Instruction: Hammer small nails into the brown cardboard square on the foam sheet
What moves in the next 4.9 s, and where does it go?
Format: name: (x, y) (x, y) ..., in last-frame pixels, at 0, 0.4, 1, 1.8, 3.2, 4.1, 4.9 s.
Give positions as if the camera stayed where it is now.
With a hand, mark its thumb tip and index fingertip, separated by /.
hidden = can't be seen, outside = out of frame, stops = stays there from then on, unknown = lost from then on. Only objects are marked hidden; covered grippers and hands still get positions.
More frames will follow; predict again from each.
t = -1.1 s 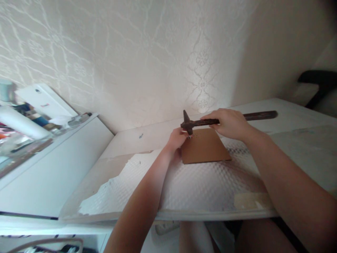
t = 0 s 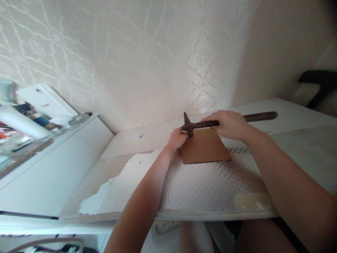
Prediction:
dark wooden-handled hammer: (220, 122) (220, 122) (221, 122) (232, 124) (233, 125) (237, 128) (237, 128)
left hand: (189, 136)/(192, 133) (190, 136)/(192, 133) (189, 136)/(192, 133) (168, 130)/(170, 127) unknown
right hand: (213, 125)/(201, 122) (214, 125)/(201, 120) (214, 125)/(202, 121) (224, 123)/(222, 117) (221, 121)/(221, 117) (196, 128)/(194, 128) (195, 130)/(193, 131)

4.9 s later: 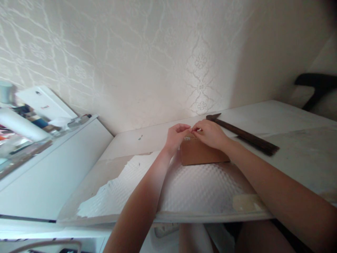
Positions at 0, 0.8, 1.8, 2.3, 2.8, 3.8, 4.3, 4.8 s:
dark wooden-handled hammer: (235, 130) (235, 130) (234, 124) (220, 119) (221, 119) (221, 119) (221, 120) (218, 121)
small metal nail: (191, 131) (191, 136) stops
left hand: (192, 130)/(190, 129) (192, 137)/(191, 135) (193, 138)/(193, 136) (190, 136)/(192, 135) stops
right hand: (194, 131)/(192, 133) (200, 127)/(198, 127) (224, 122)/(222, 115) (211, 122)/(203, 118) (211, 123)/(204, 121) (213, 122)/(203, 122) stops

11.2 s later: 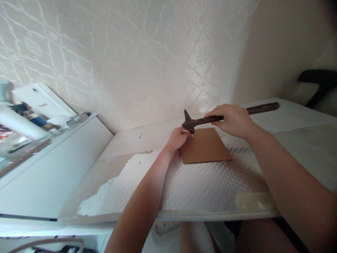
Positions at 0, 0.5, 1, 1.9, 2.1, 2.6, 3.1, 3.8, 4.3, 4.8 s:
dark wooden-handled hammer: (222, 117) (221, 120) (230, 120) (232, 125) (232, 125) (231, 125) (231, 125) (235, 128) stops
small metal nail: hidden hidden hidden hidden hidden hidden (142, 137) (193, 127) stops
left hand: (189, 134)/(193, 133) (187, 135)/(192, 132) (182, 132)/(187, 128) (165, 132)/(157, 128) (160, 133)/(149, 131) (156, 133)/(151, 134) (154, 135)/(156, 134) (194, 127)/(193, 124) (197, 126)/(194, 124) (196, 128)/(196, 126)
right hand: (214, 121)/(204, 120) (214, 123)/(204, 121) (219, 121)/(212, 114) (222, 125)/(220, 119) (218, 123)/(217, 118) (216, 124)/(213, 122) (213, 124)/(209, 119) (195, 130)/(193, 130) (196, 128)/(195, 128) (197, 126)/(194, 128)

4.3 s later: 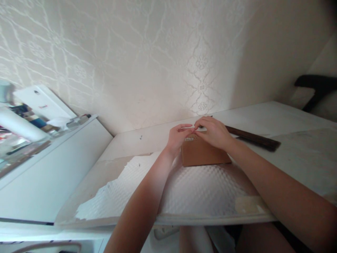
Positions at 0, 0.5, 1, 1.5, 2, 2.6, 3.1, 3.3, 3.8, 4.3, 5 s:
dark wooden-handled hammer: (234, 131) (234, 131) (234, 131) (234, 131) (234, 131) (234, 131) (234, 131) (234, 130) (223, 118) stops
small metal nail: (194, 129) (195, 129) (193, 136) (196, 138) stops
left hand: (197, 129)/(193, 127) (195, 131)/(195, 129) (193, 135)/(196, 134) (195, 138)/(198, 138) (194, 138)/(197, 137) (194, 138)/(197, 138) (193, 137)/(197, 139) (192, 135)/(196, 139) (191, 133)/(194, 134) (191, 136)/(194, 134) (192, 136)/(194, 133)
right hand: (195, 131)/(195, 131) (197, 129)/(194, 131) (199, 127)/(197, 128) (199, 128)/(197, 130) (203, 128)/(200, 129) (212, 127)/(212, 123) (216, 128)/(218, 122) (218, 127)/(217, 121) (212, 120)/(205, 115) (211, 124)/(203, 120) (212, 122)/(204, 118)

